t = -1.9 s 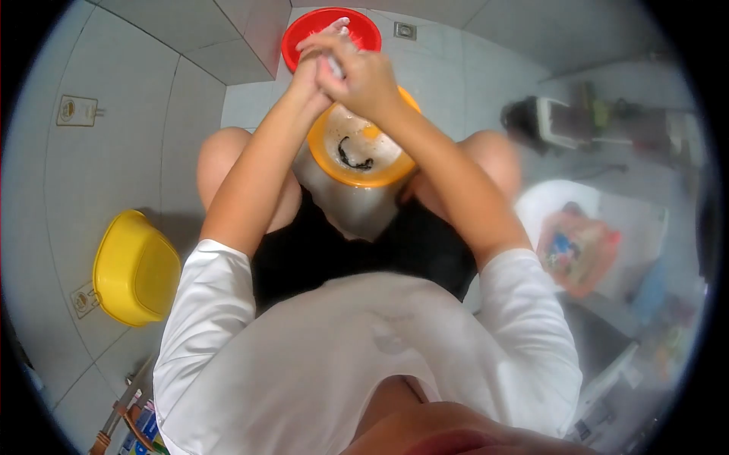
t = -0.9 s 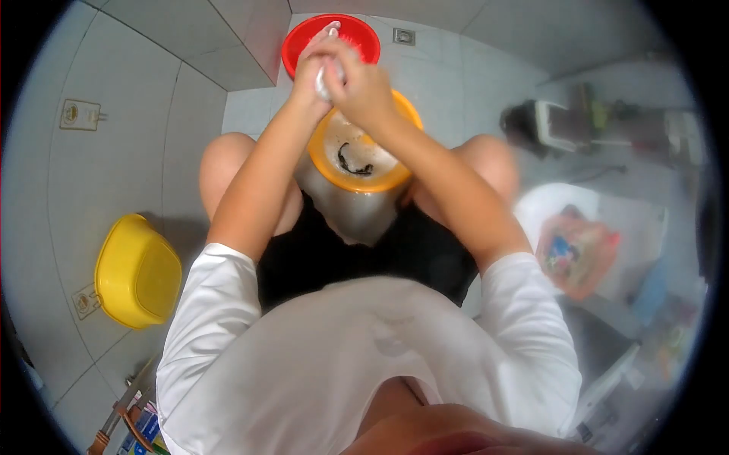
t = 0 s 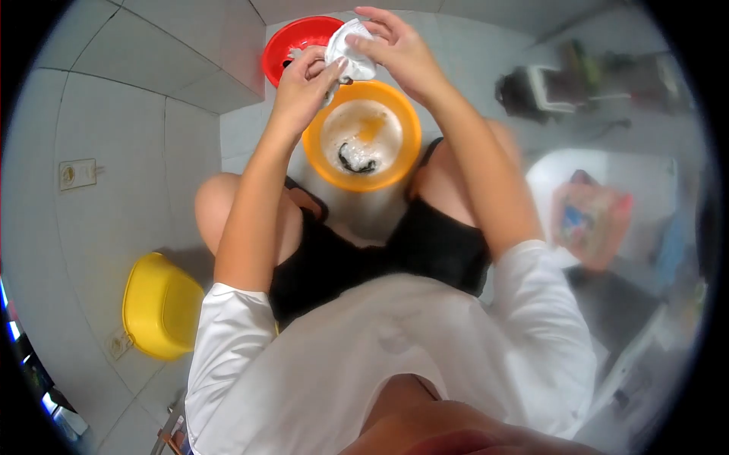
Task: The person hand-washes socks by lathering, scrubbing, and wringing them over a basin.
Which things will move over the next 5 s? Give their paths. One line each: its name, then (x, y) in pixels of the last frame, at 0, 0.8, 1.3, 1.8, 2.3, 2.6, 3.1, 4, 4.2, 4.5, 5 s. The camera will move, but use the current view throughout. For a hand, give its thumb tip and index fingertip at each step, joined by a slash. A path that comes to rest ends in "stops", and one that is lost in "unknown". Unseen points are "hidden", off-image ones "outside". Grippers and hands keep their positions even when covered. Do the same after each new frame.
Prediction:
white sock with black logo: (350, 52) (333, 77) (316, 60) (324, 59) (329, 78) (320, 64) (317, 58) (311, 47) (311, 42) (330, 50) (316, 48)
left hand: (345, 61)/(344, 61) (335, 68)/(335, 55) (320, 48)/(317, 39) (307, 37)/(306, 29) (326, 53)/(318, 43) (299, 37)/(302, 36) (267, 34)/(283, 34) (253, 41)/(262, 35) (274, 45)/(279, 33) (298, 51)/(303, 43) (300, 42)/(320, 29)
right hand: (355, 36)/(360, 9) (333, 56)/(334, 32) (343, 46)/(340, 31) (341, 42)/(335, 37) (334, 63)/(331, 47) (340, 59)/(336, 43) (338, 78)/(334, 72) (355, 45)/(352, 30) (361, 35)/(361, 23) (374, 23)/(378, 9) (335, 58)/(320, 41)

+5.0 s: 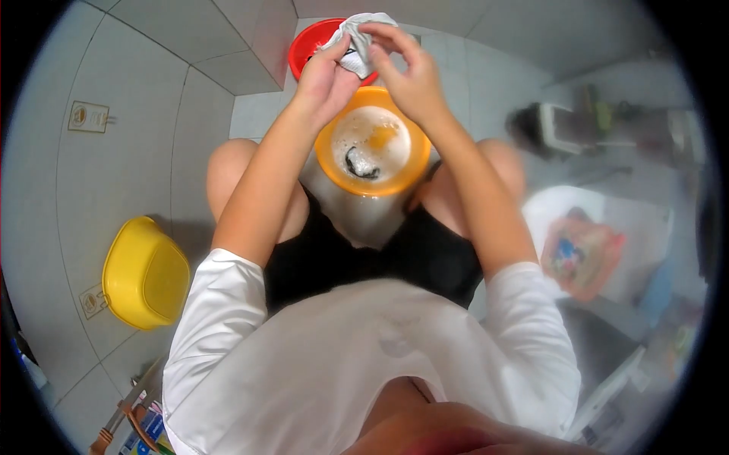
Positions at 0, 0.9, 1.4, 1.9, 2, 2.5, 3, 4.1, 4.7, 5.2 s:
white sock with black logo: (360, 43) (360, 48) (375, 40) (380, 45) (379, 45) (379, 57) (384, 46) (424, 59) (410, 83) (380, 62)
left hand: (345, 35)/(365, 28) (337, 32)/(374, 30) (363, 37)/(372, 24) (362, 39)/(370, 33) (362, 40)/(371, 35) (378, 69)/(386, 54) (367, 54)/(388, 38) (380, 52)/(399, 54) (417, 98)/(415, 90) (375, 79)/(372, 71)
right hand: (377, 55)/(367, 37) (352, 64)/(363, 20) (423, 28)/(424, 13) (407, 30)/(400, 17) (406, 30)/(401, 15) (374, 45)/(368, 33) (382, 51)/(396, 25) (429, 24)/(425, 48) (422, 21)/(404, 17) (359, 56)/(364, 34)

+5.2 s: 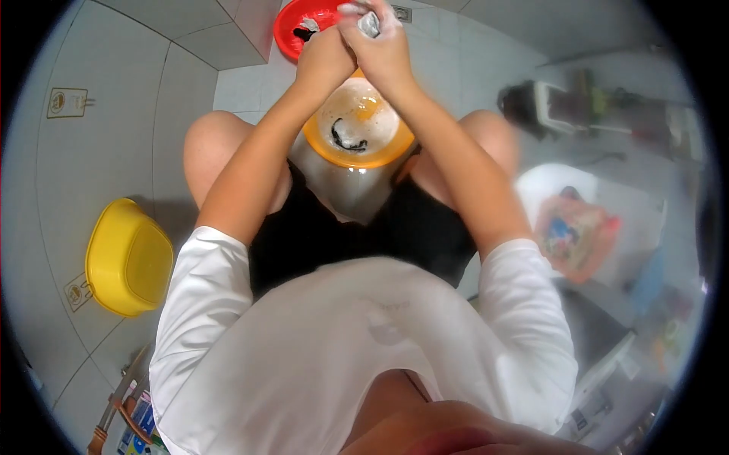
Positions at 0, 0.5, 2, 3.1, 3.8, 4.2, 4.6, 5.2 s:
white sock with black logo: (368, 26) (370, 49) (359, 42) (376, 74) (361, 30) (360, 19) (371, 22) (400, 12)
left hand: (362, 44)/(359, 36) (377, 59)/(367, 59) (377, 51)/(377, 48) (396, 83)/(387, 82) (365, 36)/(362, 26) (358, 23)/(357, 13) (364, 20)/(366, 15) (354, 4)/(361, 8)
right hand: (344, 18)/outside (362, 7)/outside outside (363, 20)/(359, 15) (365, 21)/(358, 10) (378, 15)/(372, 8) (398, 5)/outside outside

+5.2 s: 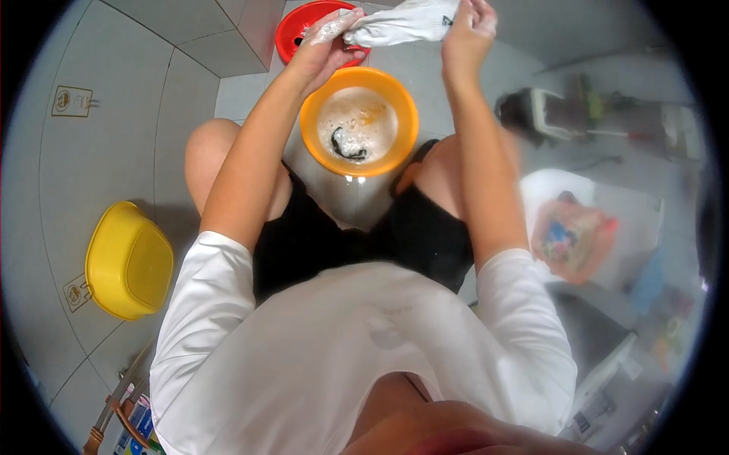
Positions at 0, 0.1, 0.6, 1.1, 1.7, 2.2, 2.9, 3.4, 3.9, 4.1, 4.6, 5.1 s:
white sock with black logo: (401, 23) (398, 27) (345, 46) hidden hidden hidden hidden hidden (378, 55) (345, 56) hidden hidden
left hand: (357, 15)/(364, 19) (358, 13)/(365, 16) (352, 31)/(367, 29) (363, 44)/(370, 51) (355, 36)/(369, 40) (366, 47)/(377, 52) (363, 36)/(368, 39) (368, 42)/(374, 46) (378, 35)/(382, 41) (353, 21)/(359, 27) (355, 35)/(364, 43) (382, 44)/(367, 51)
right hand: (465, 2)/outside (453, 3)/outside (358, 39)/(359, 32) (369, 26)/(368, 16) (363, 37)/(363, 24) (373, 23)/(376, 12) (356, 29)/(359, 20) (367, 21)/(367, 10) (382, 25)/(383, 17) (357, 22)/(361, 9) (367, 25)/(369, 10) (388, 26)/(394, 12)

